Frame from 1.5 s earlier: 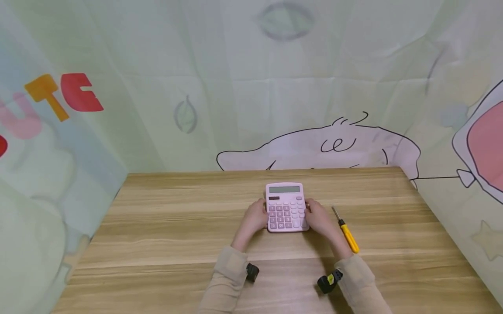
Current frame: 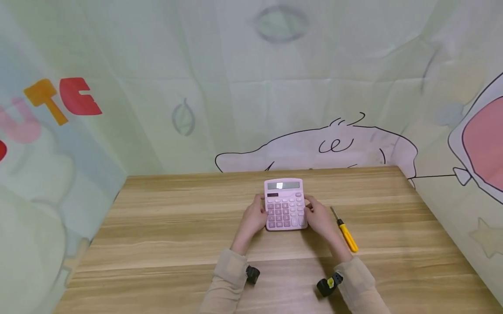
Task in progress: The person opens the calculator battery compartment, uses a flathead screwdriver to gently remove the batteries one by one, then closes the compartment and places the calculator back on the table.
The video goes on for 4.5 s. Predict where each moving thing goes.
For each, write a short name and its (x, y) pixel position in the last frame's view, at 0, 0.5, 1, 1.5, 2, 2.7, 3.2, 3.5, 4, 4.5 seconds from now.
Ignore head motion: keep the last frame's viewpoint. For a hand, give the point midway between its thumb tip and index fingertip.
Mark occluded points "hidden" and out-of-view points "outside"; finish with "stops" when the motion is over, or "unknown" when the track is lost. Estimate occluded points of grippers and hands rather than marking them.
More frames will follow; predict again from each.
left hand: (256, 203) (256, 202) (257, 200) (257, 199) (259, 198) (259, 198) (258, 198) (260, 198) (261, 195) (259, 193)

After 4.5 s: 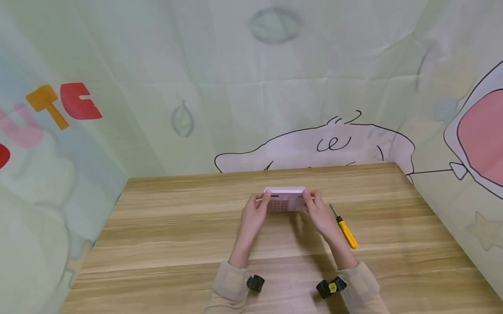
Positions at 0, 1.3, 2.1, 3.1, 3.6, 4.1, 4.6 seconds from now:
pink calculator: (285, 199) (287, 197) (287, 200) (287, 212) stops
left hand: (258, 192) (262, 197) (259, 197) (261, 203) (265, 210) stops
right hand: (295, 191) (296, 193) (297, 193) (294, 203) (292, 207) stops

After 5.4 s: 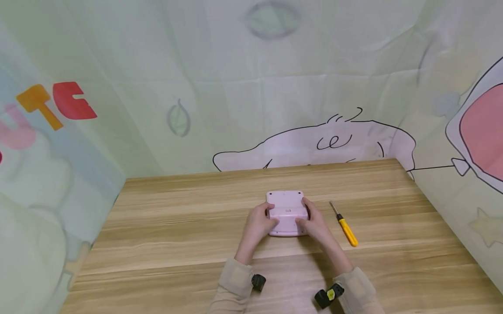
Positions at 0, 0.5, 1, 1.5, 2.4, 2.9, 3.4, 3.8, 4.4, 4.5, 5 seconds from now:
right hand: (291, 208) (291, 208) (290, 210) (286, 213) (279, 213) stops

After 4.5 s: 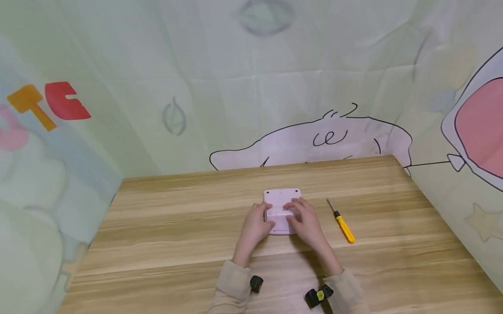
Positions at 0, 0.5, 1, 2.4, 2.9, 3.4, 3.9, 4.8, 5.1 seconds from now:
pink battery cover: (284, 213) (285, 213) (284, 212) (285, 213) (291, 214) (299, 216) (309, 221) (317, 229) (317, 230)
right hand: (276, 212) (277, 211) (276, 210) (280, 208) (285, 210) (294, 212) (304, 215) (310, 222) (310, 223)

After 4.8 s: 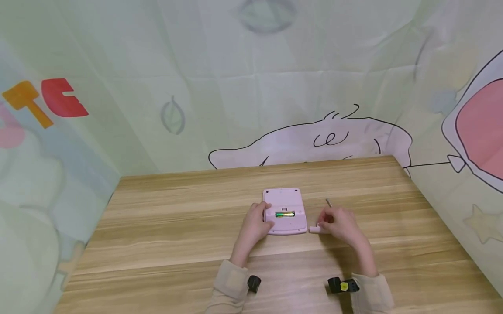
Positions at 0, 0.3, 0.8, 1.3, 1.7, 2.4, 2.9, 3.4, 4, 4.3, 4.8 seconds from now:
yellow-handled screwdriver: (329, 204) (329, 204) (329, 204) (329, 204) (329, 204) (335, 220) (338, 221) (337, 220) (329, 219) (327, 218) (323, 219)
right hand: (309, 222) (309, 223) (310, 218) (318, 216) (323, 217) (329, 220) (329, 222) (329, 221) (320, 220) (318, 219) (314, 221)

